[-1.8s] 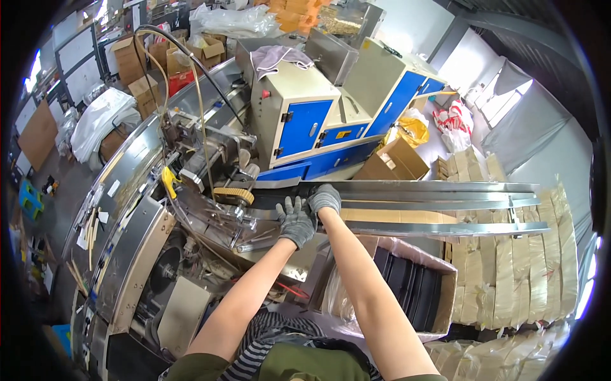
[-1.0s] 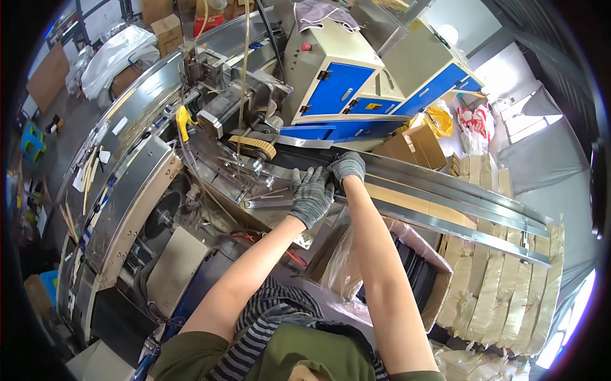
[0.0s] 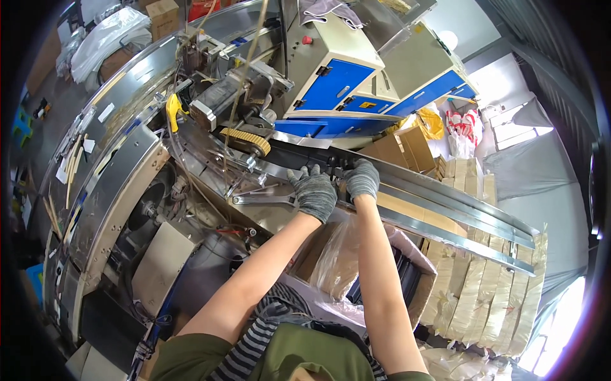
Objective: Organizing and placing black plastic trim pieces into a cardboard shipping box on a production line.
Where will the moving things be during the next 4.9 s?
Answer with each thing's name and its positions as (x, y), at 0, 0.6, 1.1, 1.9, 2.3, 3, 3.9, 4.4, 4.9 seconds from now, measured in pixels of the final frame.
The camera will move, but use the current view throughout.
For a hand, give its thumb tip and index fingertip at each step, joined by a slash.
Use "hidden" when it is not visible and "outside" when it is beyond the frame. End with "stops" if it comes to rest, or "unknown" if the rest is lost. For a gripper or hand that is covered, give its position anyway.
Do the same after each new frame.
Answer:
stack of black plastic spoons: (317, 161) (312, 159) (306, 158) (294, 159) (294, 159) hidden hidden hidden hidden
left hand: (329, 182)/(323, 178) (320, 183)/(315, 177) (319, 187)/(316, 175) (310, 198)/(312, 185) (361, 286)/(364, 277) (344, 263)/(344, 250) (339, 259)/(341, 249) (339, 264)/(342, 250) (343, 264)/(344, 253)
right hand: (342, 172)/(351, 165) (330, 162)/(335, 164) (332, 162)/(338, 164) (328, 244)/(335, 240) (370, 246)/(378, 236) (352, 245)/(364, 217) (351, 248)/(364, 215) (345, 249)/(358, 217) (346, 249)/(362, 218)

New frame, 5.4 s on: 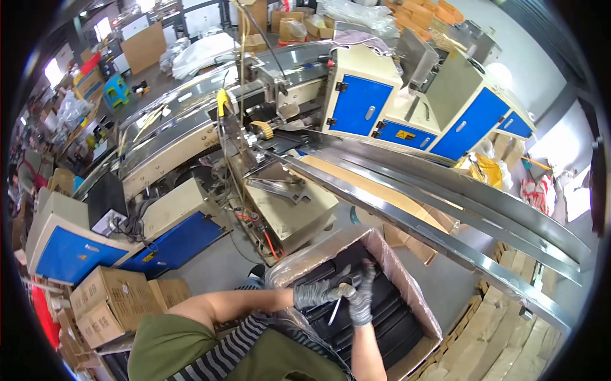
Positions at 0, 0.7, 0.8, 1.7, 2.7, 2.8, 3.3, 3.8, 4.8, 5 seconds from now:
stack of black plastic spoons: (350, 280) (342, 157) (361, 179) (305, 147) (305, 147) (305, 147) (305, 147) (305, 147) hidden hidden
stack of black plastic spoons: hidden hidden hidden hidden (311, 278) (313, 277) (317, 271) (320, 215) (341, 168) (333, 161)
left hand: (341, 296)/(346, 271) (368, 136)/(350, 141) (380, 154)/(350, 149) (300, 170)/(302, 154) (301, 307)/(302, 299) (303, 309)/(306, 300) (300, 311)/(304, 300) (333, 239)/(334, 201) (345, 173)/(330, 157) (327, 174)/(323, 156)
right hand: (342, 286)/(368, 258) (373, 137)/(358, 142) (381, 155)/(380, 164) (304, 162)/(309, 158) (303, 283)/(332, 260) (303, 282)/(333, 259) (310, 277)/(345, 256) (326, 223)/(334, 204) (360, 166)/(367, 168) (342, 155)/(351, 157)

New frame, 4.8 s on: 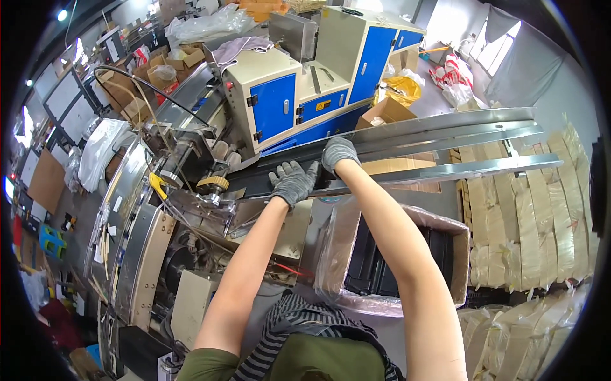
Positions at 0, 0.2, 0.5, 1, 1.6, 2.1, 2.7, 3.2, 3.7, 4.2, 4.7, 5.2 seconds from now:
stack of black plastic spoons: (311, 166) (301, 165) (287, 165) stops
black plastic spoon: hidden hidden hidden hidden hidden hidden hidden (352, 293) (389, 293) (349, 266) (358, 238) (352, 230)
black plastic fork: hidden hidden hidden hidden hidden hidden hidden hidden hidden (342, 260) (349, 232) (363, 234)
left hand: (317, 167)/(292, 163) (305, 178)/(287, 167) (299, 235)/(284, 217) (321, 269)/(316, 254) (354, 259)/(357, 254) (326, 267)/(327, 257) (326, 277)/(327, 267) (326, 274)/(327, 263) (352, 286)/(353, 281) (353, 268)/(360, 272) (355, 241)/(367, 242) (359, 238)/(357, 236)
right hand: (326, 154)/(330, 152) (315, 156)/(321, 153) (361, 273)/(359, 264) (359, 273)/(362, 271) (368, 262)/(366, 258) (353, 282)/(349, 278) (351, 297)/(342, 293) (362, 300)/(350, 293) (398, 310)/(393, 303) (353, 303)/(348, 289) (356, 280)/(350, 265) (355, 236)/(361, 221)

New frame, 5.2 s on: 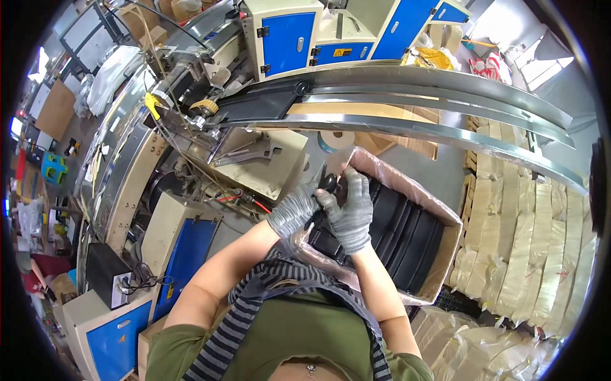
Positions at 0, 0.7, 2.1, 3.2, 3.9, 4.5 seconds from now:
black plastic spoon: (327, 185) (315, 190) (340, 214) hidden hidden hidden
black plastic fork: (339, 192) (360, 198) hidden hidden hidden hidden
left hand: (333, 195)/(334, 194) (311, 182)/(316, 177) (330, 229)/(329, 219) (331, 233)/(330, 217) (280, 214)/(278, 205) (330, 219)/(328, 216)
right hand: (328, 192)/(340, 177) (380, 188)/(388, 186) (336, 219)/(344, 200) (345, 214)/(349, 201) (327, 217)/(330, 212) (338, 214)/(342, 207)

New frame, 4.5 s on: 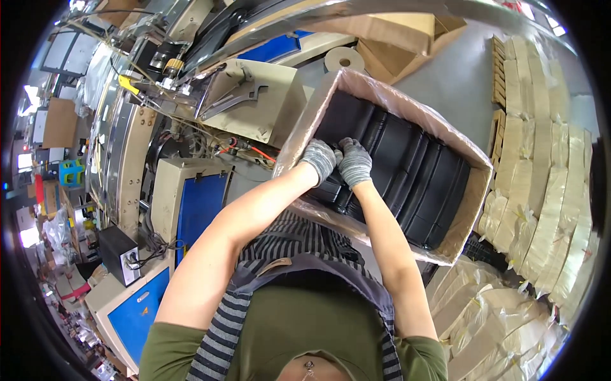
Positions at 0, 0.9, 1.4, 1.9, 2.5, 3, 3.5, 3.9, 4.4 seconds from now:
black plastic spoon: (337, 152) (332, 154) (324, 153) hidden hidden hidden hidden hidden hidden
stack of black plastic spoons: (327, 190) (327, 190) (327, 190) (322, 190) (311, 182) (309, 182) (307, 182) (333, 178) (279, 182)
left hand: (329, 158)/(328, 155) (322, 157)/(320, 157) (322, 166)/(321, 163) (308, 190)/(309, 182) (235, 176)/(240, 164) (231, 177)/(235, 166) (234, 179)/(235, 170) (264, 190)/(266, 171) (279, 203)/(292, 184)

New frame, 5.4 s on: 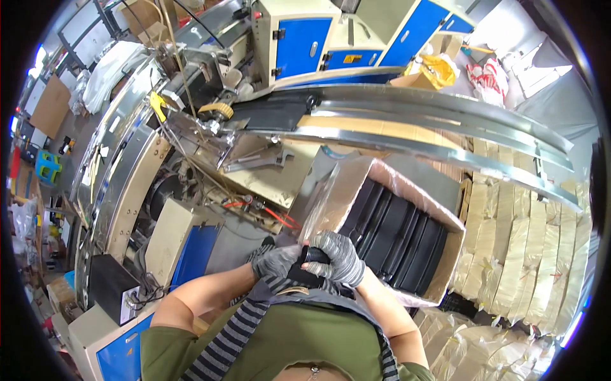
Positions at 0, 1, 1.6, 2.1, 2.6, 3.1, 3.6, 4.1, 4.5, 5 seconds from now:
stack of black plastic spoons: (311, 261) (348, 115) (318, 113) (322, 113) hidden hidden hidden hidden hidden hidden
stack of black plastic spoons: hidden hidden hidden (390, 220) (390, 220) (390, 218) (392, 221) (409, 226) (408, 237) (401, 120)
left hand: (311, 258)/(324, 255) (342, 120)/(336, 115) (325, 140)/(314, 115) (351, 215)/(356, 198) (403, 224)/(404, 201) (386, 235)/(405, 205) (390, 239)/(407, 215) (403, 237)/(421, 214) (421, 252)/(420, 202) (428, 101)/(412, 105)
right hand: (309, 266)/(312, 241) (356, 111)/(363, 109) (333, 108)/(337, 108) (365, 246)/(369, 239) (379, 252)/(391, 240) (382, 249)/(389, 241) (379, 249)/(387, 242) (411, 239)/(412, 235) (418, 278)/(417, 240) (398, 228)/(407, 209)

